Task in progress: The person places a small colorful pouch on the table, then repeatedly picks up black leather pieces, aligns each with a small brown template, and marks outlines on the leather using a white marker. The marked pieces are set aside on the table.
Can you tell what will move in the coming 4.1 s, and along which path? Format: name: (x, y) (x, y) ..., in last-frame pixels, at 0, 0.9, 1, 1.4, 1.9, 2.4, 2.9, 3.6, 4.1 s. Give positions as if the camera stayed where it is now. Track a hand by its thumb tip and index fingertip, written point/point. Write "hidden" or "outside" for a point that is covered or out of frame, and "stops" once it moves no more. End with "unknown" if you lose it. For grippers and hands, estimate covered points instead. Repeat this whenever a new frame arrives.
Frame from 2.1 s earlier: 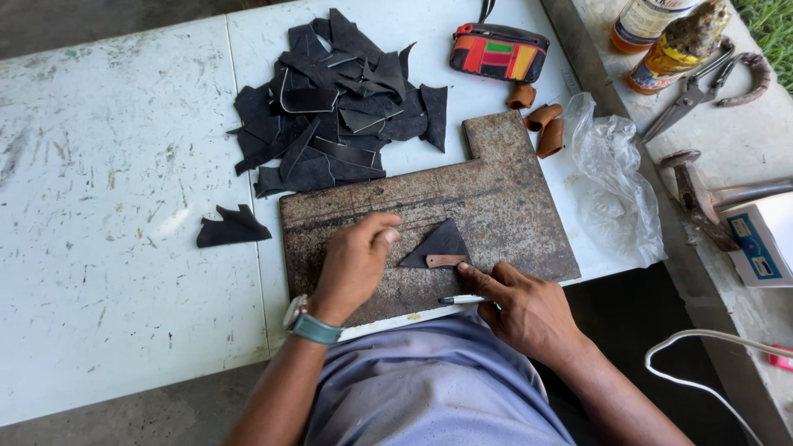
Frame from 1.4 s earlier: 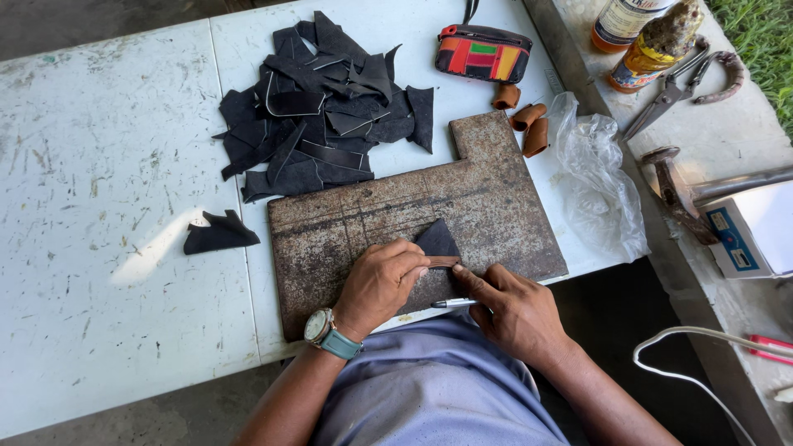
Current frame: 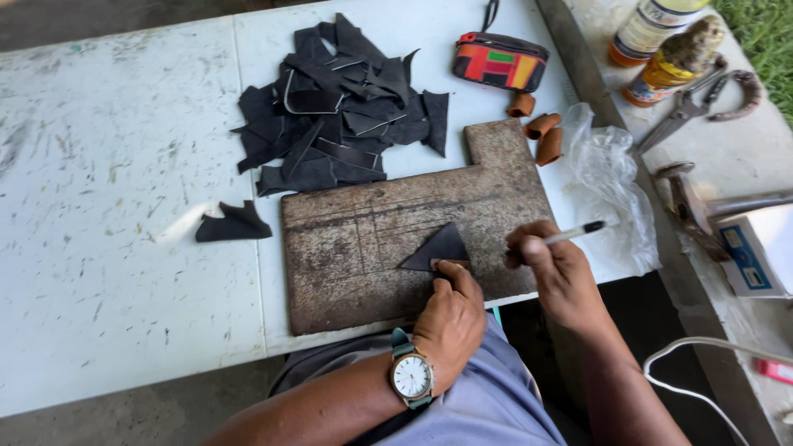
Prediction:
white marker pen with black cap: (564, 235) (422, 233) (423, 238) (423, 233) (425, 230) (443, 222) (453, 227) (449, 225) (489, 225)
left hand: (463, 305)/(454, 269) (471, 306)/(464, 313) (471, 306)/(464, 314) (467, 307)/(462, 311) (468, 307)/(460, 310) (461, 299)/(454, 278) (451, 300)/(445, 271) (458, 302)/(452, 274) (453, 292)/(457, 260)
right hand: (524, 241)/(507, 238) (420, 259)/(424, 246) (421, 261)/(424, 248) (421, 261)/(425, 248) (422, 258)/(426, 245) (432, 251)/(433, 236) (448, 255)/(453, 243) (440, 252)/(445, 241) (475, 250)/(477, 240)

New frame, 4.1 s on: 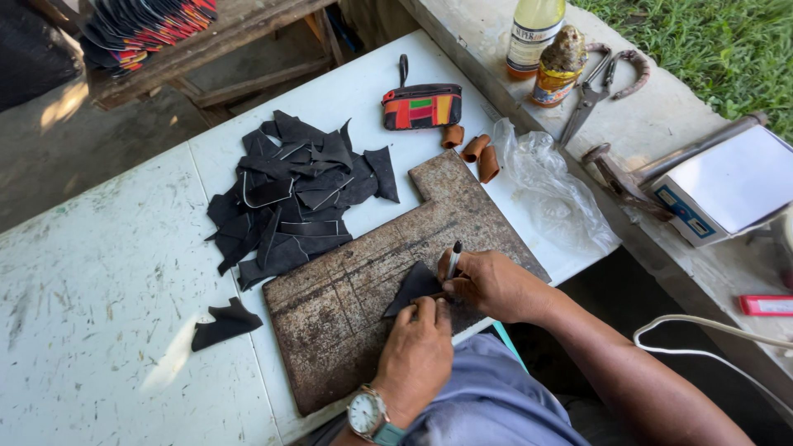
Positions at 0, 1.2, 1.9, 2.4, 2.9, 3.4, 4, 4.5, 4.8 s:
white marker pen with black cap: (454, 261) (456, 281) (459, 290) (441, 293) (439, 291) (452, 290) stops
left hand: (441, 331)/(438, 300) (413, 306)/(439, 300) (418, 303)/(436, 297) (415, 307)/(428, 295) (415, 304)/(430, 293) (414, 308)/(432, 296) (411, 306)/(430, 292) (419, 307)/(437, 296) (419, 307)/(434, 296)
right hand: (447, 287)/(447, 277) (451, 298)/(450, 289) (443, 308)/(443, 299) (434, 310)/(428, 300) (429, 313)/(424, 303) (441, 311)/(437, 299) (431, 312)/(427, 307) (447, 313)/(442, 309) (440, 314)/(441, 313)

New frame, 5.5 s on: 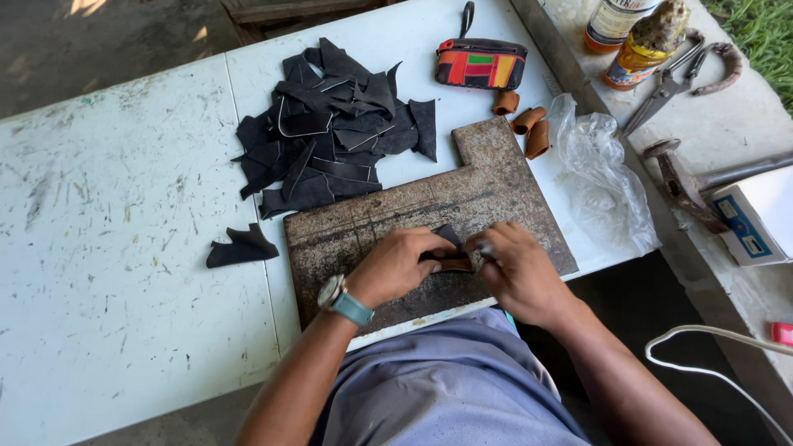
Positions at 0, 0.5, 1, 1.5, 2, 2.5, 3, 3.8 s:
triangular black leather piece: (447, 238) (428, 245) (426, 234) (409, 228) (412, 230) (138, 236) (178, 270) (155, 291)
small brown template: (454, 264) (463, 249) (473, 235) stops
white marker pen with black cap: (478, 254) (451, 243) (538, 189) (470, 199) (473, 199) (537, 247) (513, 252) (513, 251)
jagged black leather scrap: (242, 248) (242, 248) (242, 248) (242, 248) (242, 248) (242, 248) (246, 250) (209, 278)
left hand: (439, 269)/(450, 250) (412, 247)/(408, 244) (416, 224)/(405, 214) (394, 214)/(384, 201) (393, 214)/(384, 201) (111, 234)/(88, 226) (258, 244)/(239, 222) (346, 143)/(343, 141)
right hand: (491, 268)/(472, 249) (463, 257)/(466, 243) (504, 203)/(488, 196) (447, 226)/(435, 230) (455, 221)/(440, 226) (512, 225)/(507, 217) (485, 260)/(491, 230) (488, 255)/(493, 233)

